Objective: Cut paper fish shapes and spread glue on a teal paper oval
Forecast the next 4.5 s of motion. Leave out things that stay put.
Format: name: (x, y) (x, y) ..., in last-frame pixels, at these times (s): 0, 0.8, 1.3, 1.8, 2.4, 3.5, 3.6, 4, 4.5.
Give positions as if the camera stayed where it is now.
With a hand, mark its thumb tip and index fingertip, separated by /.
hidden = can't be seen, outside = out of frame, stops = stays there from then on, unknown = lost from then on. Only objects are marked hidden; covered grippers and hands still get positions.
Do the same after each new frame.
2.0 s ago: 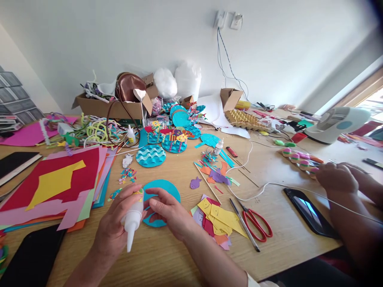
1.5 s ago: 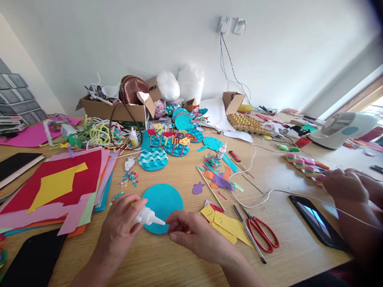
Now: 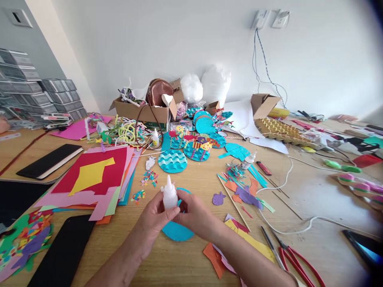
small white glue bottle: (170, 197) (167, 184) (161, 189) (160, 189) (168, 196) (170, 211) (169, 212) (165, 213) (163, 217)
left hand: (180, 205)/(178, 187) (160, 192)/(162, 178) (159, 191)/(163, 185) (155, 192)/(160, 180) (161, 196)/(166, 188) (160, 255)/(170, 236) (162, 254)/(170, 235) stops
right hand: (169, 216)/(166, 205) (160, 203)/(161, 192) (159, 210)/(165, 193) (162, 210)/(168, 190) (168, 210)/(176, 190) (162, 221)/(168, 214) (161, 221)/(167, 215) (159, 220)/(164, 219) (161, 221)/(164, 224)

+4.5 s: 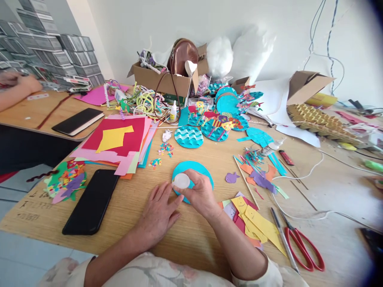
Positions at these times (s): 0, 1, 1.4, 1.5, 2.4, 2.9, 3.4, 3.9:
small white glue bottle: (181, 182) (181, 180) (180, 184) (179, 183) (193, 173) (199, 171) stops
left hand: (177, 210)/(182, 199) (176, 210)/(182, 200) (177, 210)/(181, 200) (176, 210)/(181, 200) (176, 210)/(183, 197) (175, 207)/(181, 196) (174, 189)/(177, 190) (179, 188)/(183, 187)
right hand: (178, 184)/(181, 187) (174, 187)/(180, 182) (176, 186)/(178, 187) (176, 185)/(178, 187) (188, 176)/(190, 171) (203, 166)/(200, 168) stops

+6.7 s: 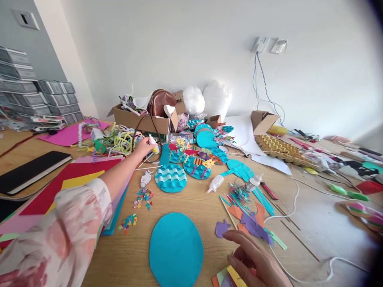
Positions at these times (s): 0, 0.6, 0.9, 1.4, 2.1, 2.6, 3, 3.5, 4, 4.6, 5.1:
glue bottle with tethered cap: (153, 145) (165, 165) (170, 204) (177, 222) (194, 226) (197, 240) (198, 247) (201, 266) (197, 264) (192, 240) (183, 245)
left hand: (157, 142)/(156, 140) (160, 170)/(160, 156) (162, 218)/(158, 193) (166, 245)/(164, 215) (153, 235)/(154, 231) (153, 231)/(160, 233) (150, 230)/(159, 230) (156, 236)/(162, 234) (157, 227)/(163, 228) (168, 249)/(170, 247) (180, 268)/(181, 262)
right hand: (229, 255)/(221, 240) (209, 250)/(203, 223) (191, 258)/(199, 204) (183, 245)/(192, 211) (199, 241)/(205, 212) (191, 258)/(202, 231) (192, 270)/(205, 240) outside/(201, 284) outside/(203, 266) (203, 244)/(195, 228) (190, 232)/(178, 235)

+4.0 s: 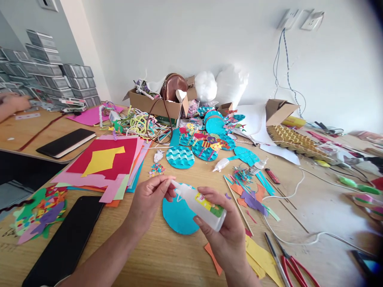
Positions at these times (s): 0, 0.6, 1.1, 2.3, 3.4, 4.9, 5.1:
glue bottle with tethered cap: (202, 206) (199, 192) (194, 196) (187, 193) (187, 198) (172, 208) (171, 208)
left hand: (173, 180)/(177, 182) (182, 191)/(184, 189) (190, 202)/(192, 198) (194, 201)/(188, 214) (145, 220)/(146, 224) (167, 240)/(176, 236) (165, 243)/(175, 234)
right hand: (196, 217)/(208, 200) (208, 194)/(202, 186) (197, 190)/(188, 191) (184, 182)/(174, 187) (182, 204)/(186, 192) (166, 215)/(171, 203) (165, 216)/(170, 205)

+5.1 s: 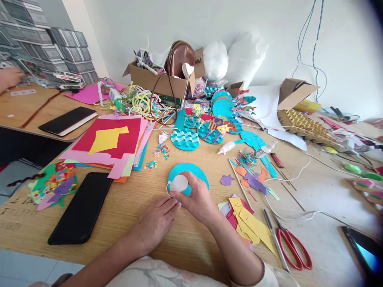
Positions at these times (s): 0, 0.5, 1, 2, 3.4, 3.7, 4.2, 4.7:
glue bottle with tethered cap: (178, 184) (186, 176) (207, 164) (214, 159) (219, 162) (221, 159) stops
left hand: (171, 214)/(181, 208) (171, 217)/(181, 209) (170, 216)/(182, 208) (169, 213)/(183, 208) (177, 208)/(176, 213) (175, 209)/(172, 215) (178, 205)/(180, 206) (179, 213)/(186, 207)
right hand: (172, 192)/(177, 182) (182, 181)/(187, 172) (208, 165)/(213, 157) (219, 154)/(218, 154) (226, 155)/(230, 155) (214, 186)/(212, 180) (173, 211)/(174, 211) (175, 217)/(181, 217)

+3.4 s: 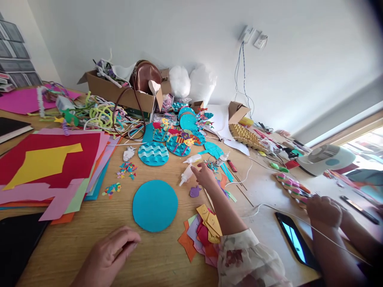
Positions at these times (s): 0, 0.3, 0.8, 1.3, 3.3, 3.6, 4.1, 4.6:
left hand: (141, 241)/(140, 247) (140, 242)/(136, 252) (142, 236)/(144, 237) (143, 247)/(152, 237) (134, 239)/(143, 239) (134, 239)/(149, 233) (134, 237)/(149, 229) (136, 238)/(148, 225)
right hand: (192, 167)/(196, 167) (181, 203)/(179, 197) (137, 245)/(139, 244) (137, 255)/(146, 250) (222, 283)/outside (200, 182)/(201, 186) (185, 171)/(187, 171) (184, 167)/(181, 168)

